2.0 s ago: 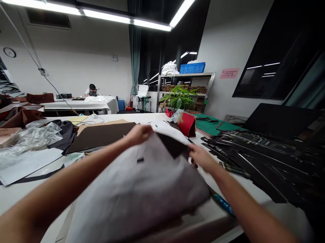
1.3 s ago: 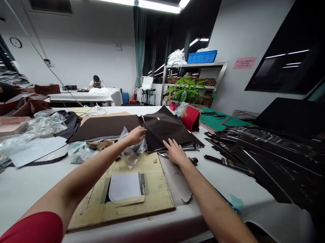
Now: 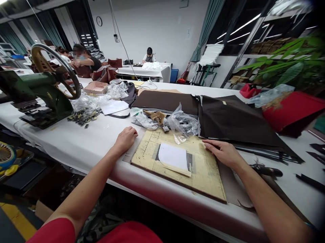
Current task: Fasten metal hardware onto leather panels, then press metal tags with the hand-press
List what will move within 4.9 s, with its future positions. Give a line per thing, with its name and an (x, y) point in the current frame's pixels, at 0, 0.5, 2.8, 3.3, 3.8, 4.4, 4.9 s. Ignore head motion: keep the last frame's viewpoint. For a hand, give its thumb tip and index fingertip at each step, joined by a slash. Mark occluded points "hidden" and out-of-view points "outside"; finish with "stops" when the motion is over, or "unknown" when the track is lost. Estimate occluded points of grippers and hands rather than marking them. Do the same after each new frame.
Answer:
small metal tag: hidden hidden (90, 126) (90, 126) (94, 127) (86, 121) (83, 121)

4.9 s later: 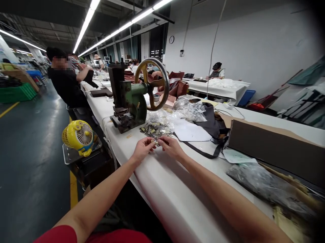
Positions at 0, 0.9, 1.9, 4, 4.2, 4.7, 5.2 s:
small metal tag: (156, 142) (118, 118) hidden hidden (103, 144) (149, 148) hidden
small metal tag with yellow backing: hidden hidden hidden (162, 142) (165, 143) (163, 155) (148, 143)
left hand: (158, 143)/(155, 141) (119, 117)/(120, 118) (119, 121)/(123, 116) unknown
right hand: (158, 141)/(157, 143) (160, 142)/(159, 145) (160, 142)/(159, 145) (162, 139)/(162, 141) (166, 146)/(166, 145) (162, 157)/(165, 154) (149, 141)/(150, 141)

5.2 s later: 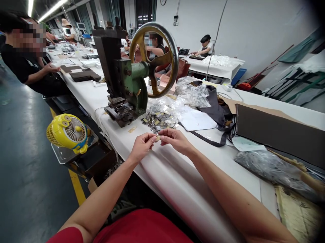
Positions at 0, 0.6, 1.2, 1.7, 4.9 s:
small metal tag with yellow backing: (158, 138) (154, 140) (143, 136) (115, 110) hidden
left hand: (158, 137)/(158, 137) (156, 139)/(154, 144) (142, 134)/(141, 138) (115, 112)/(115, 111) (117, 114)/(112, 105)
right hand: (160, 137)/(159, 135) (154, 145)/(152, 135) (150, 142)/(148, 143) (150, 147)/(145, 148) (171, 70)/(163, 75)

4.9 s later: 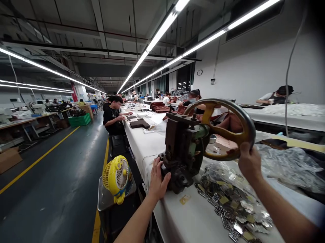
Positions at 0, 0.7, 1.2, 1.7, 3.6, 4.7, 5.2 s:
small metal tag with yellow backing: hidden (156, 175) (190, 210) (196, 195) hidden hidden hidden
left hand: (168, 174)/(164, 163) (155, 176)/(155, 178) (190, 217)/(186, 208) (197, 200)/(198, 194) (166, 172)/(164, 163) (157, 174)/(156, 172) (162, 169)/(161, 168)
right hand: (241, 140)/(226, 141) (228, 190)/(221, 190) (232, 215)/(230, 214) (219, 218)/(214, 220) unknown

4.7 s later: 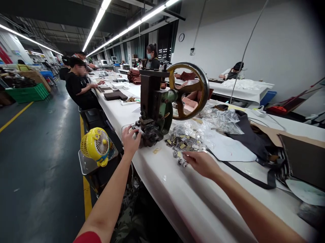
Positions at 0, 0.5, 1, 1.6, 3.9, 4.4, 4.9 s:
left hand: (135, 135)/(134, 133) (140, 131)/(139, 130) (141, 129)/(140, 129) (141, 133)/(142, 129) outside (198, 160)/(195, 154) (196, 156)/(195, 156)
right hand: (186, 152)/(181, 150) (185, 163)/(180, 162) (189, 160)/(185, 157) (186, 160)/(185, 158) (196, 158)/(197, 164) (202, 153)/(194, 154) (200, 154)/(194, 154)

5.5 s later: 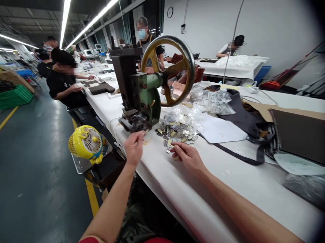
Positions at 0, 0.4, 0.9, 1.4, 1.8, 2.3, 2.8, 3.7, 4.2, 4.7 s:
small metal tag: (143, 134) (124, 123) (132, 125) (129, 120) hidden hidden hidden hidden hidden hidden
left hand: (143, 133)/(145, 131) (123, 122)/(125, 122) (131, 129)/(133, 127) (130, 120)/(130, 119) (132, 124)/(133, 118) (138, 128)/(134, 115) (134, 126)/(133, 116) (135, 126)/(134, 116) (132, 127)/(127, 118) (131, 125)/(127, 118)
right hand: (174, 145)/(170, 144) (170, 147)/(167, 149) (169, 148)/(167, 150) (169, 149)/(167, 151) (171, 149)/(167, 151) (171, 150)/(167, 152) (171, 148)/(166, 150) (134, 121)/(138, 117) (180, 37)/(190, 39) (189, 67)/(187, 72)

